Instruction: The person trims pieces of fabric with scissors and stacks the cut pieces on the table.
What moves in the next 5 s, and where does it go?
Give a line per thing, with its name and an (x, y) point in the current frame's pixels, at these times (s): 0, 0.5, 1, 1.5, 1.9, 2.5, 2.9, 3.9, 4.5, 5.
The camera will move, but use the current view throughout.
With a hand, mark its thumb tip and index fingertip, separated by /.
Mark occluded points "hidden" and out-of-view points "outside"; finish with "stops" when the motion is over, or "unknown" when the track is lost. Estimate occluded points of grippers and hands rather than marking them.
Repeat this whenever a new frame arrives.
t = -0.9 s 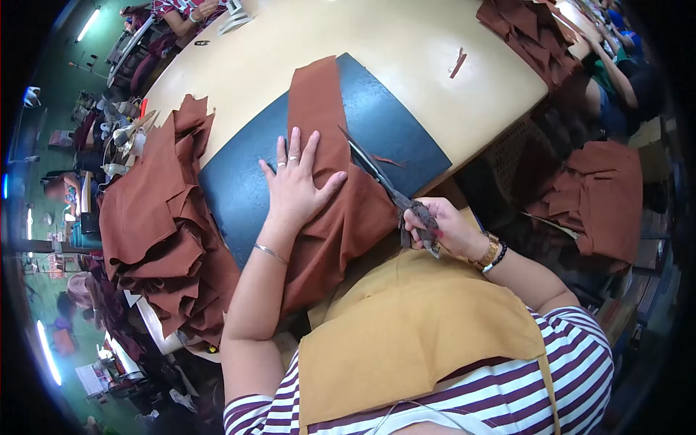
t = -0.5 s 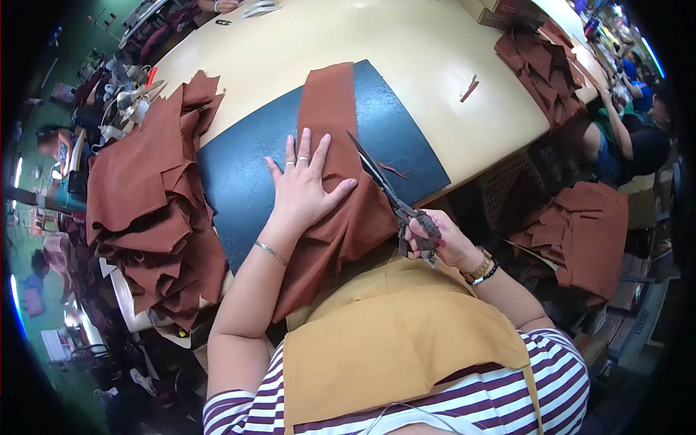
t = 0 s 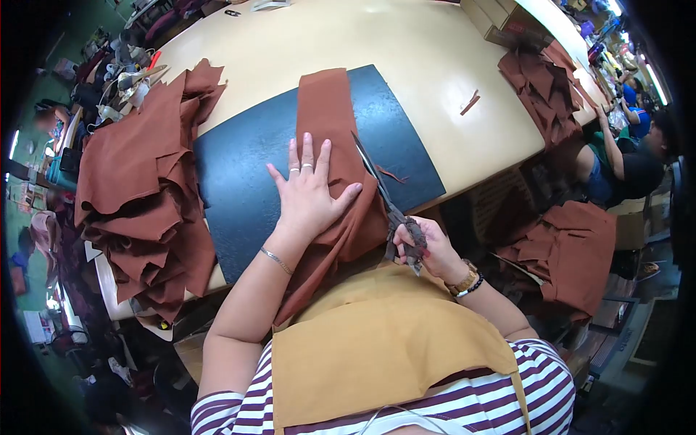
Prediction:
large metal scissors with wrapped handles: (390, 207) (391, 205) (390, 202) (390, 201) (393, 203) (397, 202) (398, 204) (424, 179) (428, 179) (505, 122)
rust-brown fabric piece: (337, 196) (334, 195) (339, 201) (340, 189) hidden hidden hidden (344, 212) (136, 182) (136, 173)
left hand: (352, 187)/(325, 142) (337, 148)/(323, 137) (348, 166)/(340, 130) (358, 184)/(350, 145) unknown
right hand: (399, 230)/(396, 235) (399, 231)/(395, 235) (396, 227)/(392, 231) (397, 222)/(393, 228) (400, 225)/(396, 232) (399, 221)/(394, 226) (401, 223)/(394, 227) (435, 198)/(421, 212) (442, 199)/(427, 212) (503, 141)/(504, 151)

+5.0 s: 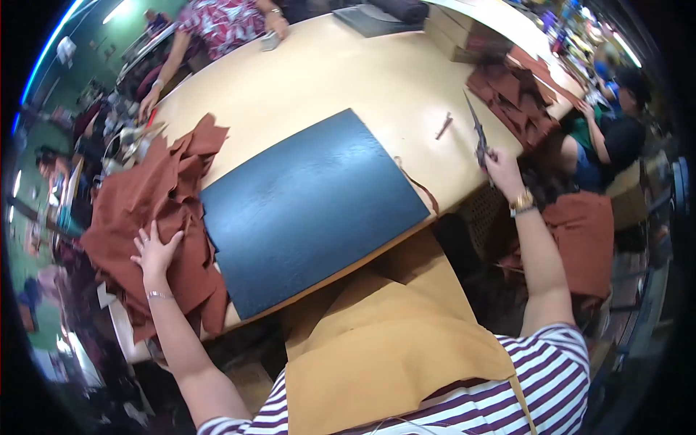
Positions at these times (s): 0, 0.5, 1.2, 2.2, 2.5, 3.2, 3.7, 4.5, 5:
rust-brown fabric piece: hidden hidden (581, 243) (588, 212) (295, 156) (304, 199) (332, 205) (315, 193) (340, 183)
left hand: (181, 233)/(153, 217) (341, 191)/(324, 166) (336, 197)/(327, 170) (339, 195)/(323, 168) (299, 174)/(280, 154) (290, 241)/(287, 250) (299, 204)/(297, 189) (212, 241)/(219, 234) (315, 212)/(308, 167)
right hand: (480, 155)/(483, 163) (432, 132)/(431, 121) (557, 249)/(561, 246) (579, 157)/(572, 158) (359, 218)/(350, 211) (411, 195)/(400, 185) (444, 159)/(450, 159) (452, 125)/(446, 119) (458, 148)/(465, 139)

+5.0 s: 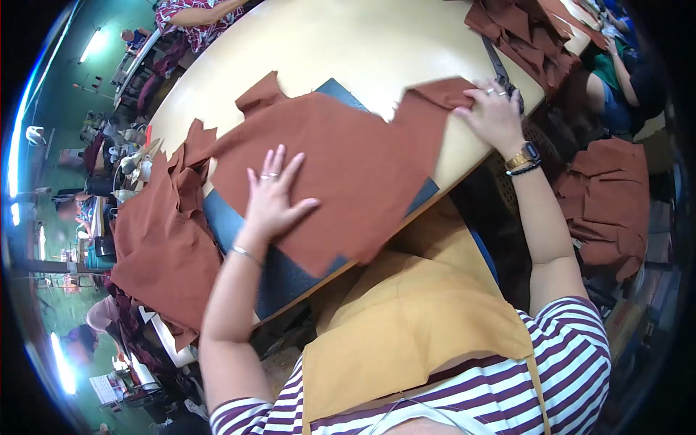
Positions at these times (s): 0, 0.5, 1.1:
rust-brown fabric piece: (332, 169) (292, 169) (256, 177)
left hand: (311, 204)/(294, 158) (278, 191)/(252, 166) (367, 159)/(379, 132)
right hand: (466, 103)/(472, 90) (506, 95)/(513, 89) (504, 85)/(497, 93)

